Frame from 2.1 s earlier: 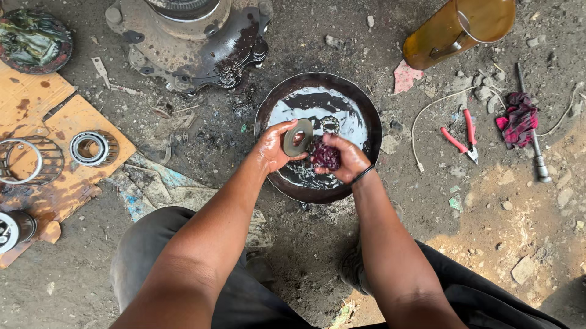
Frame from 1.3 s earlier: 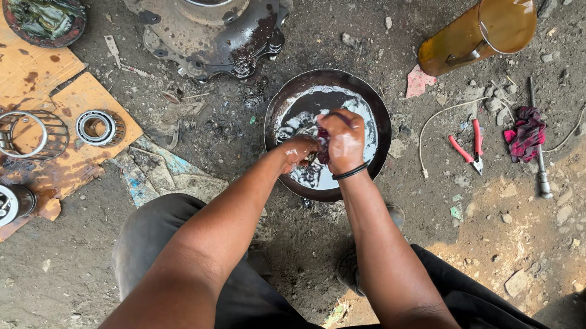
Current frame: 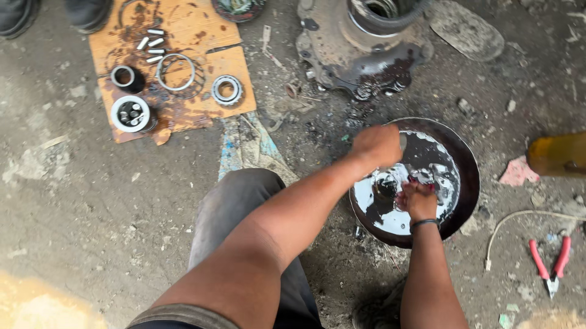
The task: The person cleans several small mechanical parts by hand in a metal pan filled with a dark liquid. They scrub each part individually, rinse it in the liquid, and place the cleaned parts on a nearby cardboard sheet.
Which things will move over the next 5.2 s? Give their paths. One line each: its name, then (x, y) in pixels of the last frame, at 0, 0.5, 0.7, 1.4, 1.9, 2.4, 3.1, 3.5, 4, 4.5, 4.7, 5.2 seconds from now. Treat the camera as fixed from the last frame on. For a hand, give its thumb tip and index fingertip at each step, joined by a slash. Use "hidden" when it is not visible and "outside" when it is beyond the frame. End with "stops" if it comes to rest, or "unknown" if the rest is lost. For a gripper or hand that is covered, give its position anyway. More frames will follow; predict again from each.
flat dark metal washer: (400, 143) (201, 77) (159, 79) (144, 68) (159, 75) stops
wet maroon rag: (417, 189) (418, 189) (412, 186) (417, 178) (420, 177) (390, 198) (400, 199) (383, 207) (389, 199) (395, 179) (392, 167) (414, 157)
thick shiny steel ring: hidden hidden hidden hidden hidden (394, 173) (382, 174) (379, 186) (384, 172) (390, 158) (382, 163) (381, 163)
left hand: (392, 149)/(387, 142) (201, 82)/(205, 82) (156, 84)/(159, 85) (131, 61)/(134, 68) (348, 77)/(349, 70) (384, 160)/(382, 151) (377, 161)/(371, 148) (386, 180)/(375, 172) (401, 153)/(394, 164) (393, 128)/(395, 151) (395, 128)/(390, 152) (410, 155)/(403, 177)
right hand: (405, 184)/(402, 186) (403, 196)/(399, 197) (399, 196)/(395, 198) (398, 197)/(397, 202) (403, 193)/(417, 186) (389, 202)/(395, 199) (391, 208)/(406, 202) (389, 207)/(400, 207) (389, 199)/(396, 194) (394, 181)/(397, 172) (392, 175)/(400, 163) (413, 163)/(416, 160)

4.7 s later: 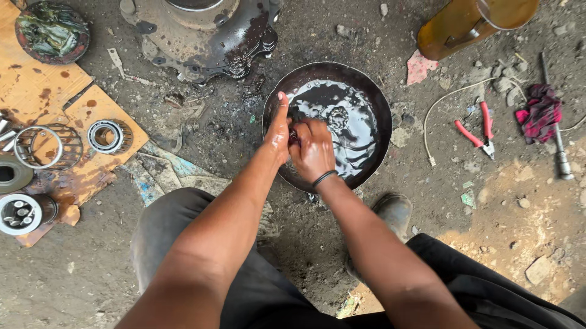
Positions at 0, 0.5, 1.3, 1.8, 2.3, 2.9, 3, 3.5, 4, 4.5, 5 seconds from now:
wet maroon rag: (296, 136) (317, 112) (339, 141) (296, 121) (320, 133) (329, 149) (316, 158) (303, 170) (309, 132) (306, 132) (331, 140)
thick shiny steel ring: (292, 133) (293, 134) (294, 134) (289, 133) (307, 137) (296, 134) (297, 134) (303, 139) (295, 143) (296, 142) (306, 145)
left hand: (279, 96)/(297, 117) (304, 117)/(317, 137) (298, 143)/(286, 137) (289, 139)/(288, 134) (305, 145)/(303, 140) (305, 146)/(298, 142) (306, 142)/(294, 148) (303, 147)/(295, 143) (291, 153)/(290, 149) (293, 154)/(293, 147) (310, 157)/(293, 159)
right hand: (300, 144)/(300, 129) (319, 118)/(321, 114) (329, 159)/(334, 146) (304, 148)/(296, 130) (312, 146)/(323, 135) (324, 165)/(326, 149) (318, 168)/(316, 156) (307, 166)/(304, 161) (302, 143)/(299, 136) (306, 139)/(305, 137) (325, 145)/(331, 137)

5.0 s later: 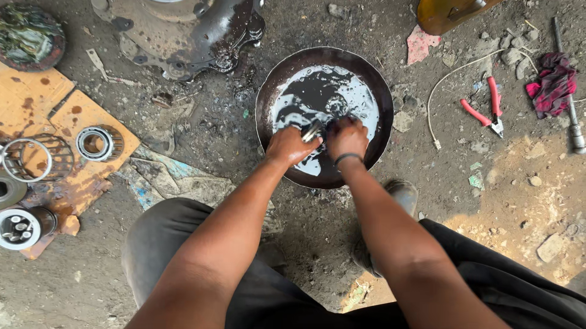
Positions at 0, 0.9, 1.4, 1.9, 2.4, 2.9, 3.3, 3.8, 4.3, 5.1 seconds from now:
wet maroon rag: (337, 126) (315, 125) (314, 109) (327, 136) (315, 127) (300, 115) (316, 109) (341, 115) (342, 133) (305, 141)
thick shiny steel ring: (311, 133) (304, 130) (310, 131) (297, 124) (309, 126) (303, 130) (305, 128) (309, 129) (304, 120) (300, 118)
left hand: (316, 144)/(298, 147) (301, 138)/(301, 127) (300, 141)/(301, 133) (304, 127)/(292, 125) (307, 138)/(301, 134) (300, 137)/(299, 130) (301, 138)/(300, 127) (315, 140)/(294, 145) (308, 130)/(299, 135) (304, 115)/(301, 111)
right hand: (331, 132)/(337, 123) (318, 133)/(317, 128) (330, 114)/(333, 112) (330, 156)/(325, 144) (328, 157)/(328, 140) (312, 125)/(313, 121) (320, 116)/(322, 113) (342, 130)/(348, 125) (334, 147)/(341, 134) (314, 146)/(308, 138)

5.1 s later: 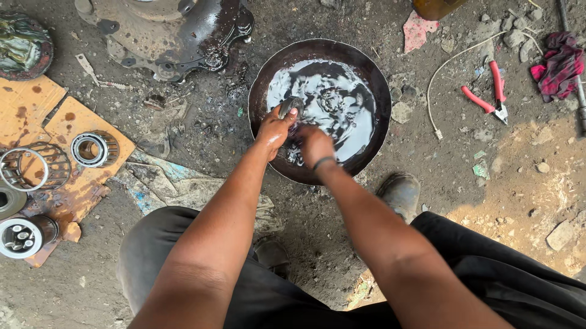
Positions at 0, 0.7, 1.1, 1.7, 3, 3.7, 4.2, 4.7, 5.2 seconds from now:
wet maroon rag: (299, 135) (297, 129) (303, 137) (327, 138) (301, 116) (322, 126) (336, 127) (322, 132) (309, 136)
thick shiny steel ring: (291, 112) (284, 114) (291, 110) (308, 128) (289, 131) (294, 129) (294, 129) (294, 121) (297, 126)
left hand: (295, 109)/(293, 105) (286, 114)/(285, 105) (295, 121)/(287, 102) (295, 123)/(296, 114) (282, 106)/(288, 114) (280, 109)/(290, 118) (284, 111)/(288, 112) (275, 105)/(283, 111) (287, 118)/(287, 110)
right hand: (308, 140)/(302, 132) (296, 144)/(301, 126) (302, 133)/(304, 131) (329, 142)/(335, 129) (302, 119)/(299, 115) (333, 136)/(334, 121) (339, 141)/(343, 122) (291, 135)/(288, 118) (310, 145)/(316, 139)

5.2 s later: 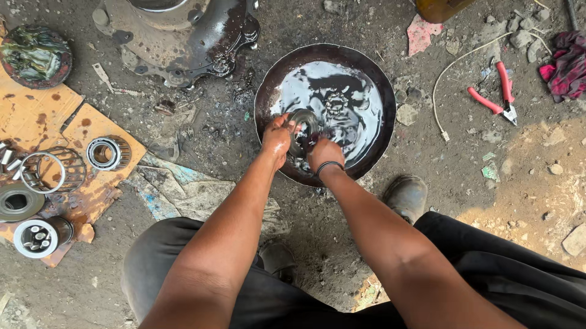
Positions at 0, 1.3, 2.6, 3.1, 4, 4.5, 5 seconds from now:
wet maroon rag: (314, 141) (305, 112) (313, 144) (317, 121) (318, 128) (318, 134) (321, 127)
left hand: (293, 122)/(292, 115) (295, 134)/(297, 116) (302, 145)/(300, 130) (306, 143)/(298, 135) stops
right hand: (315, 150)/(321, 143) (313, 139)/(305, 113) (306, 135)/(316, 125) (312, 128)/(323, 113) (313, 133)/(325, 119) (310, 132)/(319, 124) (314, 130)/(324, 122)

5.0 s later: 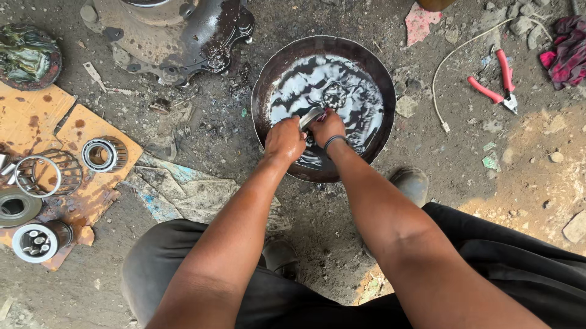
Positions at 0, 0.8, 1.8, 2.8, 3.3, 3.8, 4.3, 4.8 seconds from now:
wet maroon rag: (320, 119) (321, 133) (318, 137) (330, 134) (329, 131) (306, 126) (312, 115) (304, 140)
thick shiny steel ring: (310, 118) (300, 122) (300, 120) (311, 115) (296, 124) (298, 117) (295, 120) (298, 114)
left hand: (302, 136)/(296, 128) (295, 129)/(287, 119) (299, 108)/(299, 120) (299, 119)/(290, 116) (296, 107)/(293, 119) (299, 105)/(296, 111) (297, 121)/(294, 110) (300, 126)/(294, 106)
right hand: (312, 122)/(322, 114) (320, 136)/(324, 122) (316, 131)/(323, 122) (329, 138)/(331, 126) (329, 135)/(332, 124) (310, 122)/(312, 116) (315, 125)/(313, 107) (303, 142)/(309, 140)

